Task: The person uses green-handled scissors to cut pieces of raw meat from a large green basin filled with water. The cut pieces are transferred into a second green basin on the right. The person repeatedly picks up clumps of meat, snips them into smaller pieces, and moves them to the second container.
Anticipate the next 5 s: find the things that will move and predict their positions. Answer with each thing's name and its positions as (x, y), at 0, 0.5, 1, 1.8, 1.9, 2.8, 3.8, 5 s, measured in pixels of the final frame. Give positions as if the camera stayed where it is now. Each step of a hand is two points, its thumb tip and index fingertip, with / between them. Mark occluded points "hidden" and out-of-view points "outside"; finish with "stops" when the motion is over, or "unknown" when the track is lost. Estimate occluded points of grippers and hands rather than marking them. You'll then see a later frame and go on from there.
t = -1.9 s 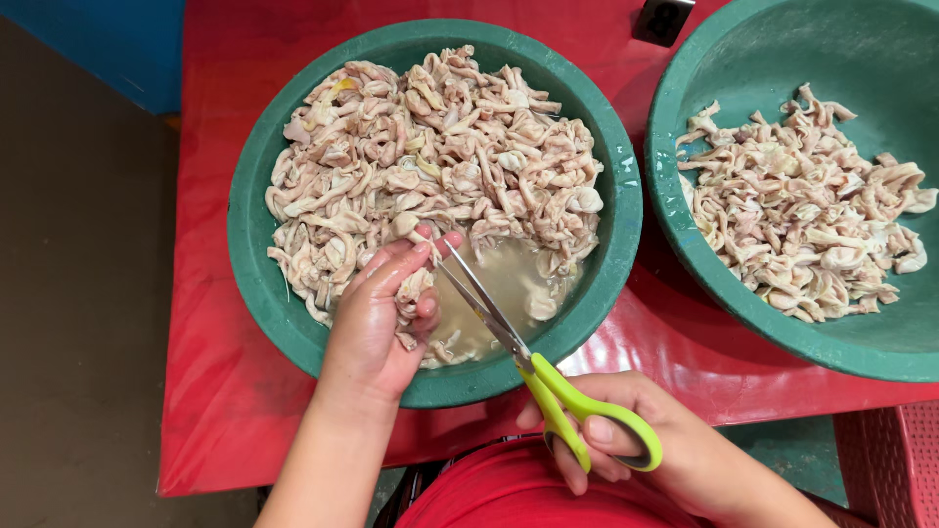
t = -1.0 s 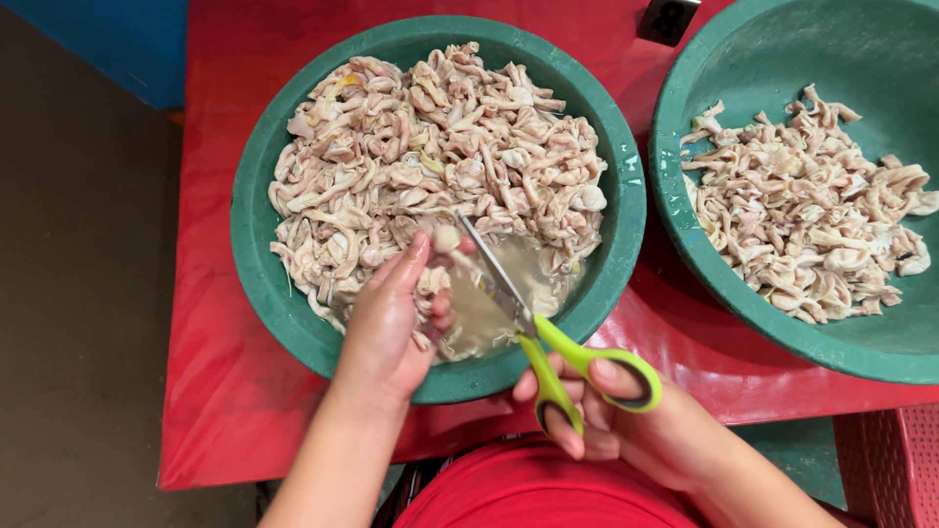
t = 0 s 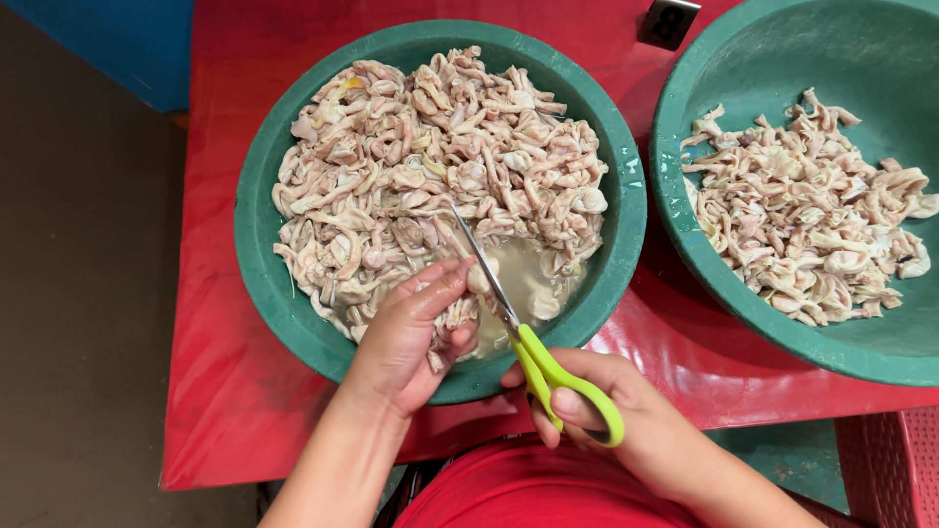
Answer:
green-handled scissors: (518, 330) (509, 348) (514, 319) (571, 295) (572, 295) (562, 295) (519, 365) (523, 354)
bunch of raw intestines: (458, 305) (431, 277) (447, 300) (458, 291) (432, 280) (454, 262) (411, 294) (434, 295)
left hand: (459, 276)/(472, 268) (428, 236)/(448, 245) (485, 301)/(486, 295) (476, 248)/(476, 265) (448, 236)/(460, 244) (472, 266)/(472, 250) (425, 252)/(418, 244) (447, 261)/(454, 238)
right hand: (554, 398)/(512, 384) (534, 418)/(510, 409) (534, 380)/(512, 384) (586, 355)/(560, 350) (587, 355)/(559, 348) (580, 355)/(551, 350) (573, 437)/(530, 442) (587, 407)/(516, 421)

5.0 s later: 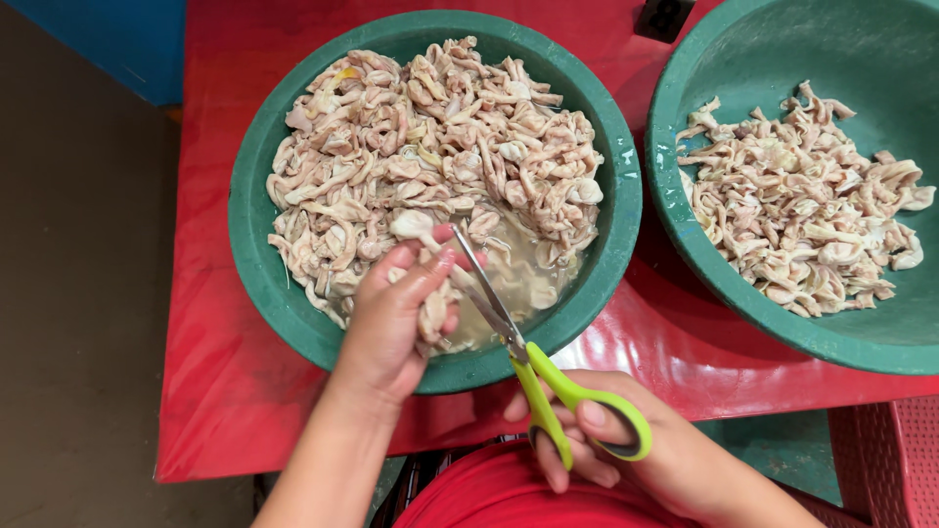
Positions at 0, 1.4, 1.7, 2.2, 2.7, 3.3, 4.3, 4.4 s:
green-handled scissors: (521, 349) (522, 334) (518, 332) (511, 319) (532, 317) (542, 300) (555, 289) (554, 290)
bunch of raw intestines: (431, 290) (432, 278) (438, 281) (448, 288) (422, 284) (437, 287) (471, 304) (465, 304)
left hand: (444, 256)/(452, 233) (418, 225)/(435, 240) (424, 228)/(443, 242) (426, 234)/(459, 255) (460, 263)/(460, 260) (445, 268)/(449, 282) (476, 315)/(477, 304) (497, 306)/(484, 315)
right hand: (586, 403)/(514, 417) (601, 386)/(502, 396) (593, 385)/(496, 393) (537, 381)/(511, 382) (589, 364)/(543, 383) (556, 361)/(536, 359) (571, 350)/(546, 342) (570, 351)/(546, 343)

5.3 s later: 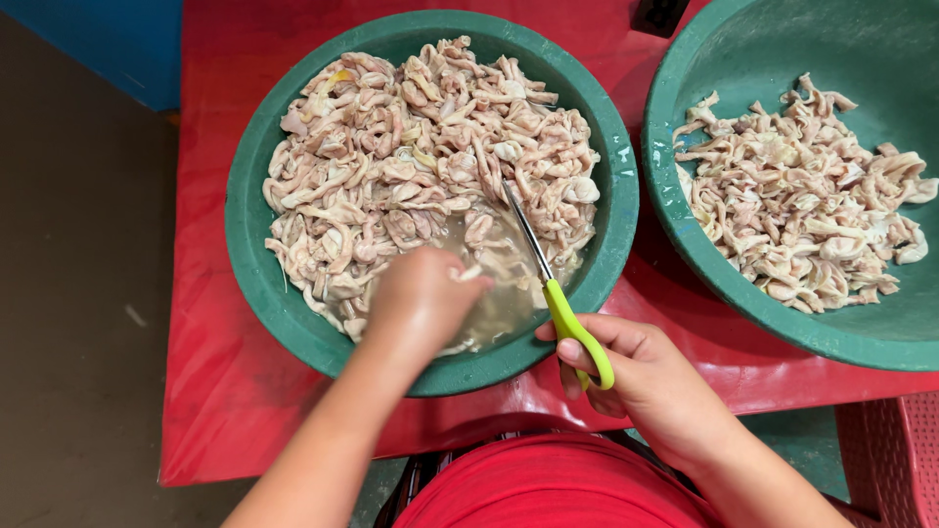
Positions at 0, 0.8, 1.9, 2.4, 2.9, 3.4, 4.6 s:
green-handled scissors: (552, 286) (529, 332) (519, 316) (515, 333) (511, 320) (522, 326) (500, 318)
bunch of raw intestines: (464, 274) (413, 273) (444, 300) (424, 287) (439, 299) (412, 281) (425, 285)
left hand: (483, 288)/(467, 301) (424, 240)/(440, 221) (456, 265)/(469, 258) (431, 240)/(453, 224) (447, 253)/(477, 258) (409, 240)/(418, 240) (417, 240)/(435, 244)
right hand: (567, 349)/(544, 339) (574, 398)/(528, 387) (594, 362)/(502, 380) (602, 384)/(508, 402) (586, 360)/(496, 381) (607, 356)/(514, 394) (521, 389)/(503, 375)

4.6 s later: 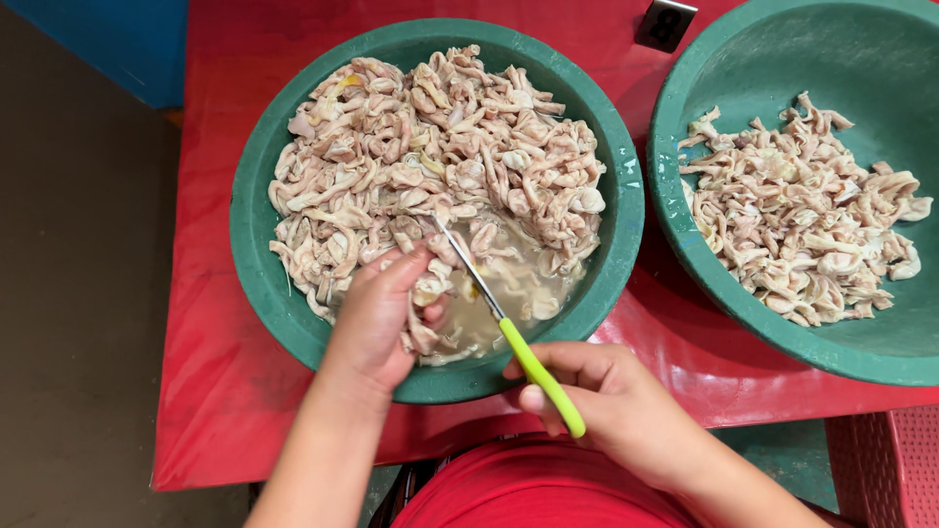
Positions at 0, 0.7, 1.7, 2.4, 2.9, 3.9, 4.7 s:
green-handled scissors: (505, 324) (514, 323) (521, 295) (562, 292) (557, 315) (525, 352) (529, 354)
bunch of raw intestines: (430, 289) (447, 291) (461, 297) (499, 291) (444, 258) (434, 258) (425, 272)
left hand: (423, 244)/(440, 248) (466, 296)/(466, 296) (473, 291)/(472, 296) (496, 291)/(503, 284) (463, 266)/(465, 241) (450, 253)/(449, 241) (424, 247)/(436, 241)
right hand: (526, 396)/(507, 381) (550, 370)/(513, 388) (539, 360)/(510, 365) (569, 352)/(545, 352) (578, 369)/(540, 373) (550, 427)/(527, 404) (554, 430)/(523, 381)

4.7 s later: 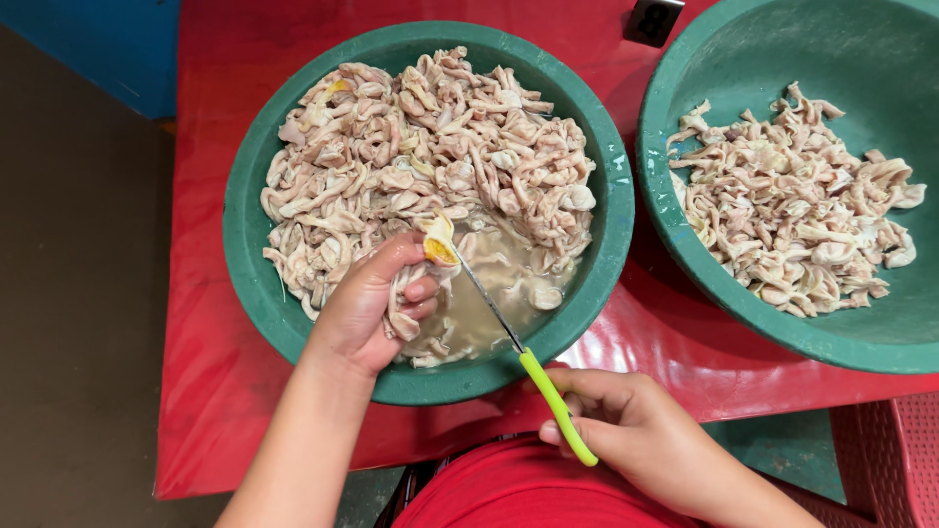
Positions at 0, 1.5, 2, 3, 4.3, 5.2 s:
green-handled scissors: (525, 353) (546, 327) (550, 329) (529, 360) (520, 352) (540, 362)
bunch of raw intestines: (420, 274) (469, 283) (444, 282) (424, 279) (379, 276) (389, 280)
left hand: (418, 250)/(430, 243) (460, 282)/(467, 282) (451, 257)/(461, 257) (429, 257)/(441, 246) (365, 219)/(377, 235) (393, 243)/(402, 224)
right hand: (551, 428)/(520, 380) (568, 397)/(548, 371) (566, 402)/(550, 371) (573, 424)/(533, 417) (552, 432)/(523, 395) (580, 448)/(544, 407)

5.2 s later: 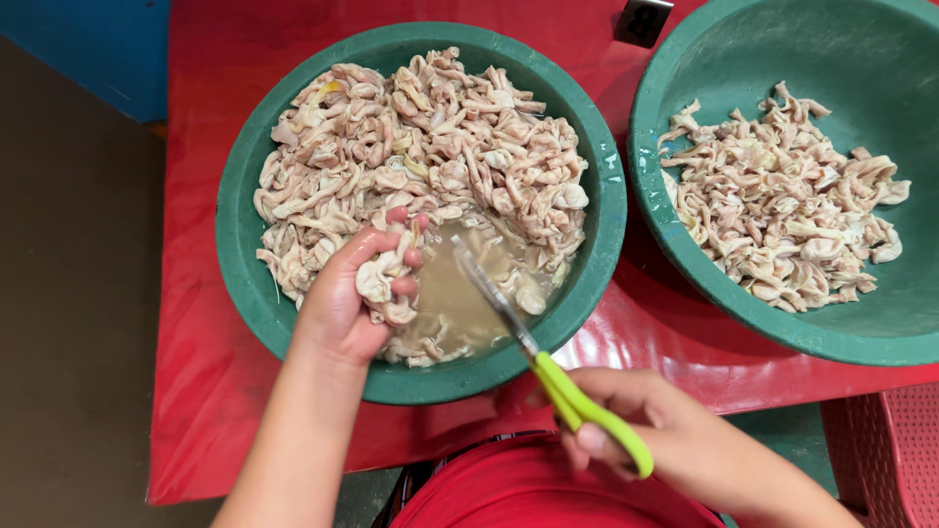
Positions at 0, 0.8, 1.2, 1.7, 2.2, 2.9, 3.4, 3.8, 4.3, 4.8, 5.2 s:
green-handled scissors: (537, 358) (569, 308) (568, 320) (528, 359) (521, 350) (517, 342) (529, 319) (526, 340) (529, 339) (521, 341) (510, 317)
bunch of raw intestines: (384, 279) (492, 255) (455, 237) (412, 293) (439, 306) (446, 305) (454, 306) (432, 295) (434, 295) (443, 302) (457, 311)
left hand: (388, 241)/(397, 223) (485, 275)/(494, 250) (458, 245)/(448, 244) (426, 240)/(434, 235) (447, 254)/(447, 236) (437, 243)/(455, 250) (450, 262)/(471, 249) (420, 231)/(441, 234) (425, 240)/(437, 237) (440, 239)/(453, 241) (453, 260)/(470, 244)
right hand: (579, 443)/(542, 404) (589, 368)/(563, 359) (592, 382)/(564, 373) (569, 436)/(549, 443) (564, 420)/(529, 420) (562, 400)/(508, 397) (606, 352)/(514, 382) (610, 383)/(515, 407) (613, 385)/(516, 401) (594, 403)/(505, 395) (567, 369)/(502, 375)

